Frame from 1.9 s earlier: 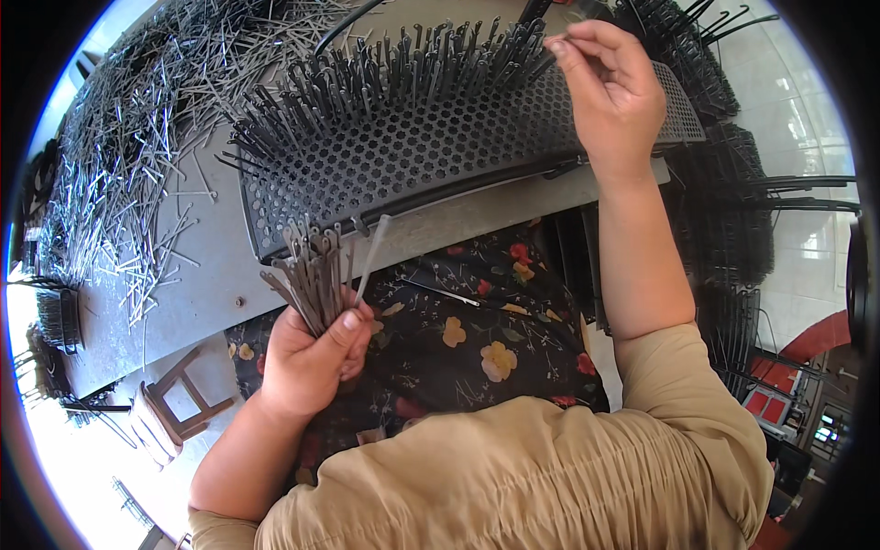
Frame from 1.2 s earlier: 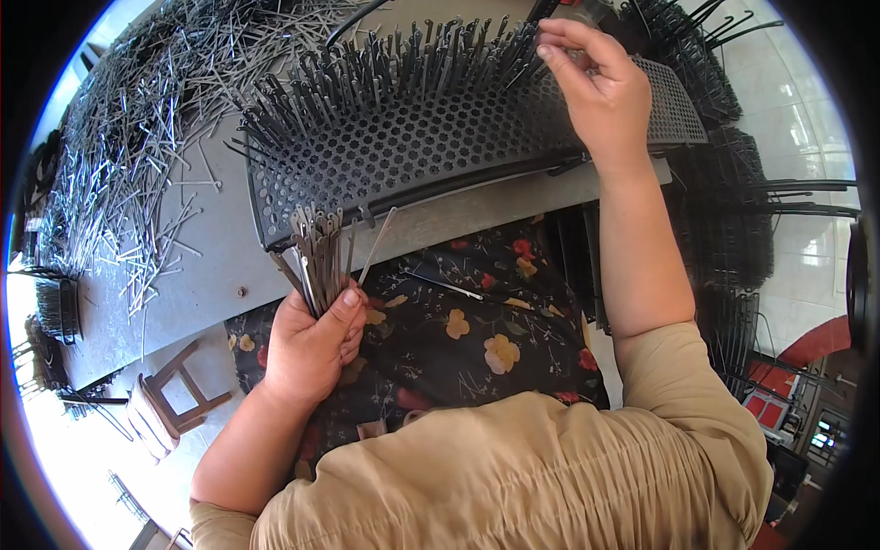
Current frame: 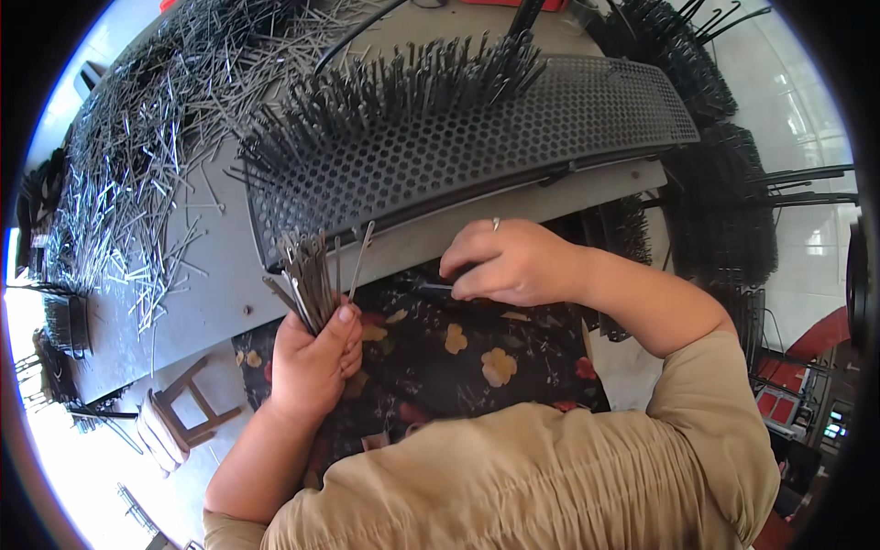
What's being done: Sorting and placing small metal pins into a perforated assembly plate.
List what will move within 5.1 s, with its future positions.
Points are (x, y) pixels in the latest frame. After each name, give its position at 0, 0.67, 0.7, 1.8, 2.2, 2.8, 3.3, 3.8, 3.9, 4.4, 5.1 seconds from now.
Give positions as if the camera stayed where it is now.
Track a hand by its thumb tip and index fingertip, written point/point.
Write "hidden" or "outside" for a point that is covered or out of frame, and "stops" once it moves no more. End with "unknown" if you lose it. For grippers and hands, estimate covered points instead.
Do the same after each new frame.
bundle of metal pins: (314, 286) (318, 281) (317, 281) (364, 253) (365, 256) (303, 268) (253, 299) (239, 295) (241, 295) (251, 292) (252, 300)
flat metal pin: (443, 286) (519, 77) (517, 77) hidden hidden hidden hidden hidden hidden hidden hidden
flat metal pin: hidden hidden hidden (560, 72) (524, 70) hidden hidden hidden hidden hidden hidden
flat metal pin: hidden hidden hidden hidden hidden (351, 237) (196, 186) hidden hidden hidden hidden
flat metal pin: hidden hidden hidden hidden hidden hidden hidden (264, 267) (254, 256) (232, 188) hidden
left hand: (348, 306)/(349, 306) (353, 301)/(356, 304) (352, 300)/(356, 303) (391, 278)/(401, 273) (391, 283)/(399, 277) (340, 279)/(344, 278) (283, 308)/(287, 300) (264, 300)/(275, 298) (268, 302)/(280, 298) (280, 301)/(283, 293) (282, 310)/(288, 312)
right hand: (482, 286)/(471, 285) (540, 67)/(539, 30) (538, 65)/(533, 30) (576, 60)/(606, 44) (547, 54)/(563, 37) (355, 236)/(354, 229) (197, 154)/(178, 151) (259, 269)/(249, 246) (253, 253)/(247, 227) (238, 154)/(225, 152) (265, 251)/(265, 239)

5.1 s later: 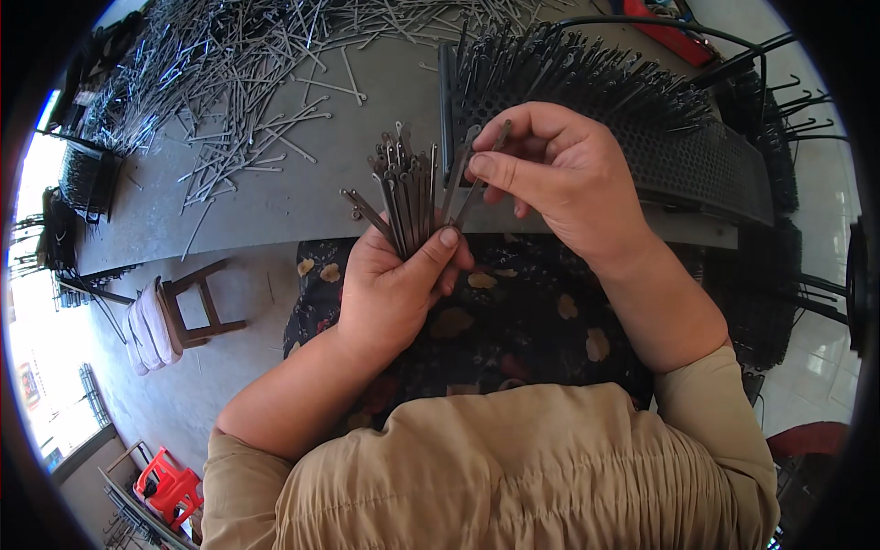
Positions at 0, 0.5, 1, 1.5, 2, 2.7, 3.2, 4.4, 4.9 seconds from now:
bundle of metal pins: (410, 203) (395, 197) (397, 195) (394, 198) (406, 199) (408, 199) (433, 215) (442, 206) (430, 205)
flat metal pin: (481, 176) (538, 59) (491, 74) hidden hidden hidden hidden hidden hidden
flat metal pin: hidden (454, 160) (462, 160) (473, 141) (542, 69) (519, 83) hidden hidden hidden
flat metal pin: hidden hidden hidden hidden hidden hidden hidden (553, 132) (543, 90)
left hand: (446, 227)/(452, 231) (431, 217)/(435, 230) (434, 216)/(436, 230) (436, 217)/(441, 228) (447, 222)/(452, 224) (443, 220)/(447, 223) (456, 237)/(476, 242) (465, 232)/(483, 235) (459, 229)/(467, 226)
right hand: (483, 158)/(476, 147) (541, 42)/(578, 9) (509, 53)/(512, 37) (506, 95)/(501, 70) (565, 50)/(602, 36) (543, 50)/(552, 36) (516, 162)/(504, 134) (579, 94)/(583, 78) (557, 83)/(562, 75)

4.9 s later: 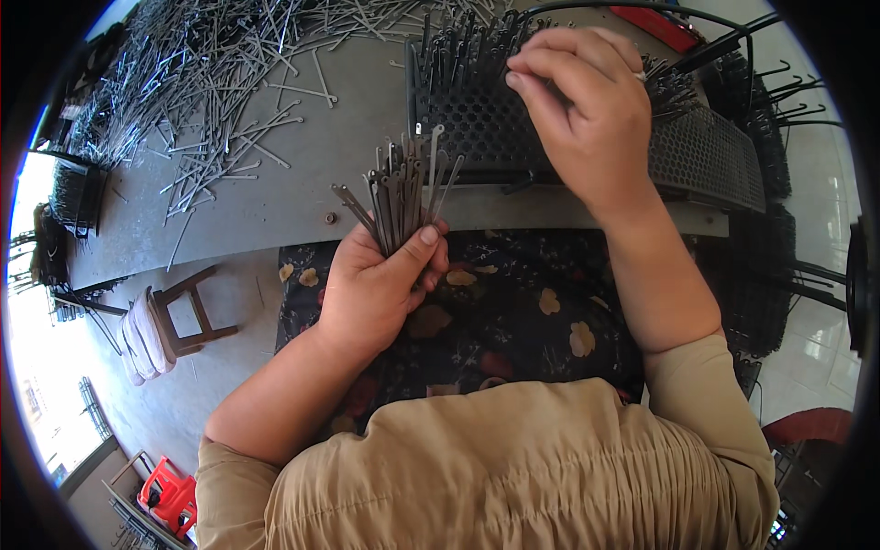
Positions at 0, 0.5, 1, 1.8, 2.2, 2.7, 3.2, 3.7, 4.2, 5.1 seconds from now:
bundle of metal pins: (399, 206) (416, 208) (414, 207) (432, 218) (428, 211) (438, 173) (456, 193) (447, 209) (449, 207) (441, 198)
flat metal pin: hidden hidden hidden (569, 71) (549, 60) (542, 68) (553, 76) hidden hidden hidden
flat metal pin: hidden hidden hidden (496, 197) (492, 189) (499, 152) (513, 180) (520, 181) (582, 64) hidden
left hand: (430, 229)/(438, 226) (440, 232)/(452, 219) (440, 232)/(452, 225) (458, 247)/(465, 248) (455, 240)/(464, 241) (463, 202)/(472, 204) (479, 224)/(485, 224) (475, 230)/(485, 224) (472, 232)/(478, 226) (469, 224)/(475, 218)
right hand: (524, 72)/(527, 64) (598, 53)/(619, 34) (540, 79)/(547, 66) (593, 60)/(619, 48) (574, 54)/(593, 35) (566, 55)/(575, 41) (574, 79)/(578, 64) (533, 175)/(533, 139) (584, 65)/(616, 31) (625, 75)/(655, 52)

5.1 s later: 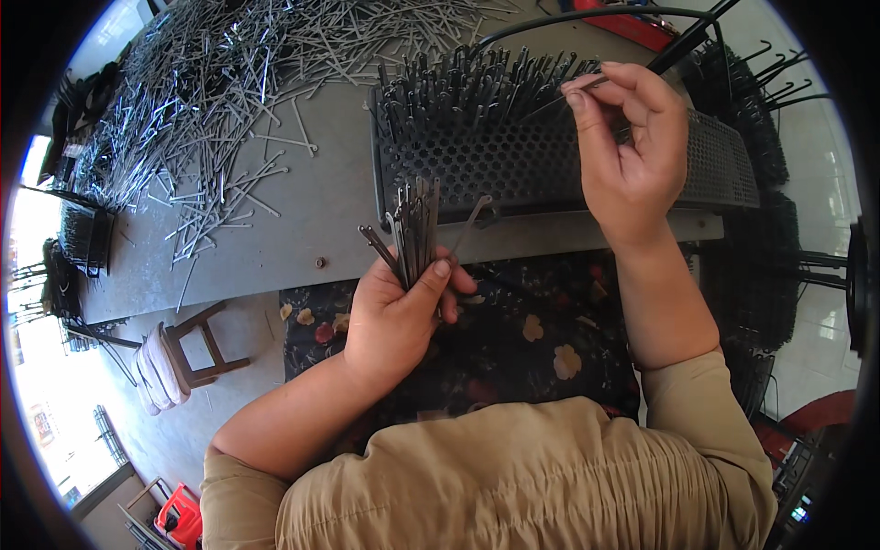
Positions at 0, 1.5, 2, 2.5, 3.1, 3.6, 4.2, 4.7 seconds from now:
bundle of metal pins: (414, 241) (426, 243) (426, 238) (461, 232) (454, 229) (443, 227) (451, 234) (450, 233)
flat metal pin: hidden hidden hidden (493, 217) (575, 102) hidden hidden hidden
flat metal pin: hidden hidden hidden hidden (510, 221) (494, 213) (590, 105) hidden
flat metal pin: hidden hidden hidden hidden (501, 210) (484, 202) (499, 214) (504, 221)
left hand: (442, 263)/(448, 257) (449, 262)/(463, 262) (452, 259)/(468, 259) (480, 258)/(496, 258) (471, 255)/(479, 258) (466, 248)/(471, 250) (472, 257)/(477, 260) (476, 256)/(487, 257)
right hand: (580, 95)/(607, 65) (569, 93)/(593, 72) (562, 115)/(565, 103) (521, 217)/(518, 184) (581, 101)/(608, 73) (555, 142)/(560, 128) (599, 102)/(623, 79) (531, 200)/(530, 169)

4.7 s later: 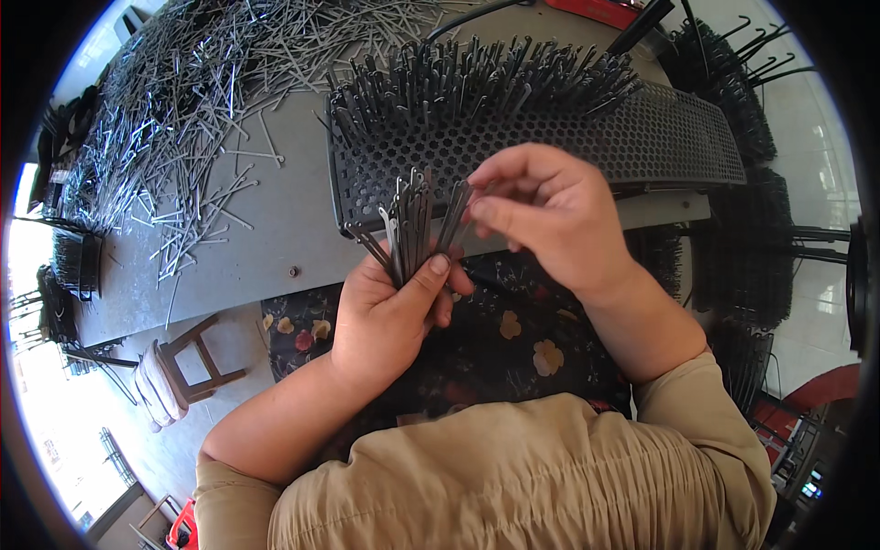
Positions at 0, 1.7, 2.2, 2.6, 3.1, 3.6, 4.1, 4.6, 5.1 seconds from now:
bundle of metal pins: (411, 234) (423, 242) (415, 243) (418, 242) (439, 250) (433, 250) (425, 245) (430, 246) (435, 244)
flat metal pin: hidden hidden (552, 149) (564, 101) hidden hidden hidden hidden hidden
flat metal pin: hidden hidden hidden hidden (486, 233) (563, 155) (570, 91) hidden hidden
flat metal pin: hidden hidden hidden hidden hidden hidden hidden (473, 238) (611, 95)
left hand: (439, 255)/(452, 255) (448, 264)/(458, 261) (443, 261)/(457, 260) (446, 263)/(458, 264) (460, 269)/(476, 262) (454, 273)/(464, 266) stops
right hand: (489, 193)/(486, 160) (585, 83)/(592, 76) (599, 108)/(611, 85) (589, 89)/(593, 78) (510, 223)/(506, 197) (578, 134)/(608, 98) (583, 83)/(604, 60) (499, 226)/(498, 211) (616, 89)/(649, 68)

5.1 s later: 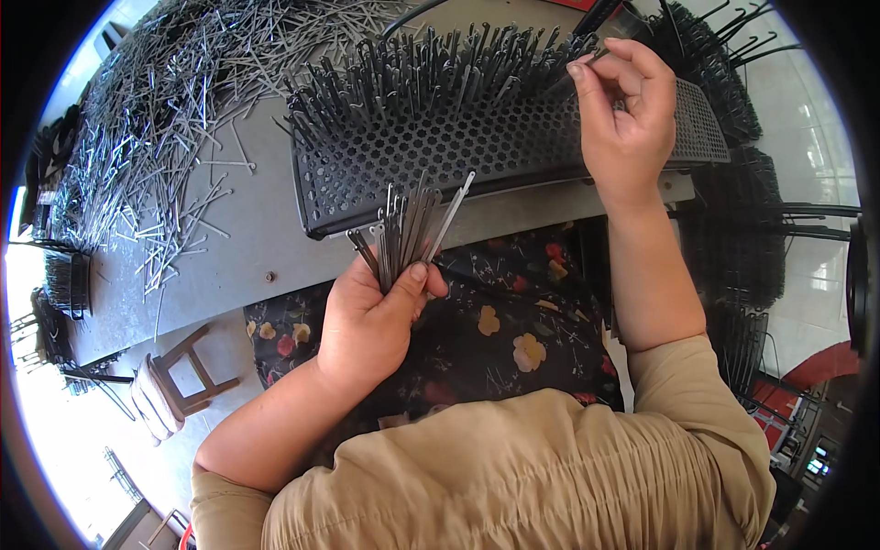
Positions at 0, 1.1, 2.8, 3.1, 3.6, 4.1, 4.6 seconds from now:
flat metal pin: (572, 74) (540, 76) hidden hidden hidden hidden hidden
right hand: (577, 68)/(610, 42) (562, 57)/(560, 47) (608, 61)/(599, 53) (604, 65)/(594, 60) (610, 70)/(607, 64) (566, 61)/(552, 46) (575, 68)/(580, 50)

